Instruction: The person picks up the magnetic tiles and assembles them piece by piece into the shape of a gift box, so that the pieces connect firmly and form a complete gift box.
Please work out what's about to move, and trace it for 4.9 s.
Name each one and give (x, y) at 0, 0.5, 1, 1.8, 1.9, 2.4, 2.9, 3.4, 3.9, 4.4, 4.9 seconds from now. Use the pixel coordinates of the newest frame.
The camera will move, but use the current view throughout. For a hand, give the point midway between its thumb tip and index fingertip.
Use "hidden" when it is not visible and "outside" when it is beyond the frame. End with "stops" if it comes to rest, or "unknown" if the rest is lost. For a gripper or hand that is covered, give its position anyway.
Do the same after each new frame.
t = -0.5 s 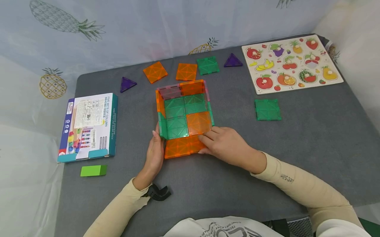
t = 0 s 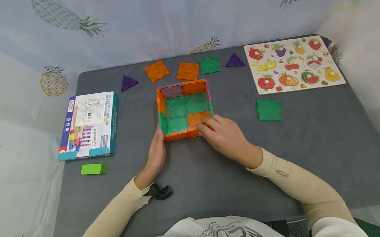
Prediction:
green square magnetic tile: (270, 110) (270, 110) (269, 109) (185, 90) (176, 94) (170, 95) stops
green square magnetic tile: (210, 65) (210, 65) (210, 65) (210, 65) (210, 65) (210, 65) (209, 67) (208, 68) (211, 67) (219, 83) (215, 70)
orange square magnetic tile: (188, 71) (188, 71) (188, 71) (188, 71) (188, 71) (188, 71) (188, 71) (188, 71) (193, 69) (198, 74) (198, 74)
right hand: (199, 131) (243, 105) (260, 105) (180, 95) (169, 99) (160, 100) (179, 64) (205, 67) (210, 65) (212, 82) (206, 67)

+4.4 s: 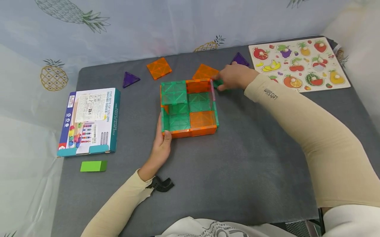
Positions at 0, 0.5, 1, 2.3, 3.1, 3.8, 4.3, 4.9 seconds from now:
green square magnetic tile: (223, 83) (219, 69) (200, 91) stops
orange square magnetic tile: (205, 74) (205, 74) (205, 74) (222, 87) (230, 103) (229, 103) (229, 103) (232, 97)
orange square magnetic tile: (159, 68) (159, 68) (159, 68) (159, 68) (161, 69) (176, 117) stops
left hand: (163, 120) (163, 121) (164, 120) (152, 98) (158, 70) (172, 119) stops
right hand: (216, 82) (211, 66) (196, 93) (219, 92) (229, 109) (228, 108) (228, 108) (230, 102)

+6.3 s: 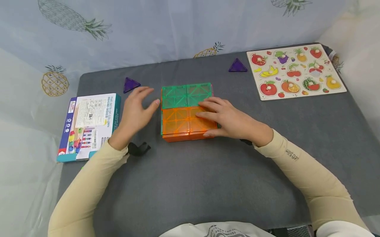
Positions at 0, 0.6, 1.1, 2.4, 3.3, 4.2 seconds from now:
purple triangle magnetic tile: (130, 84) hidden hidden (175, 101) stops
purple triangle magnetic tile: (237, 67) (237, 67) (237, 67) hidden (226, 81) (201, 98)
left hand: (156, 94) (133, 79) (136, 76) (176, 101) (172, 121) (170, 120)
right hand: (200, 126) (200, 122) (202, 118) (231, 71) (228, 83) (209, 103)

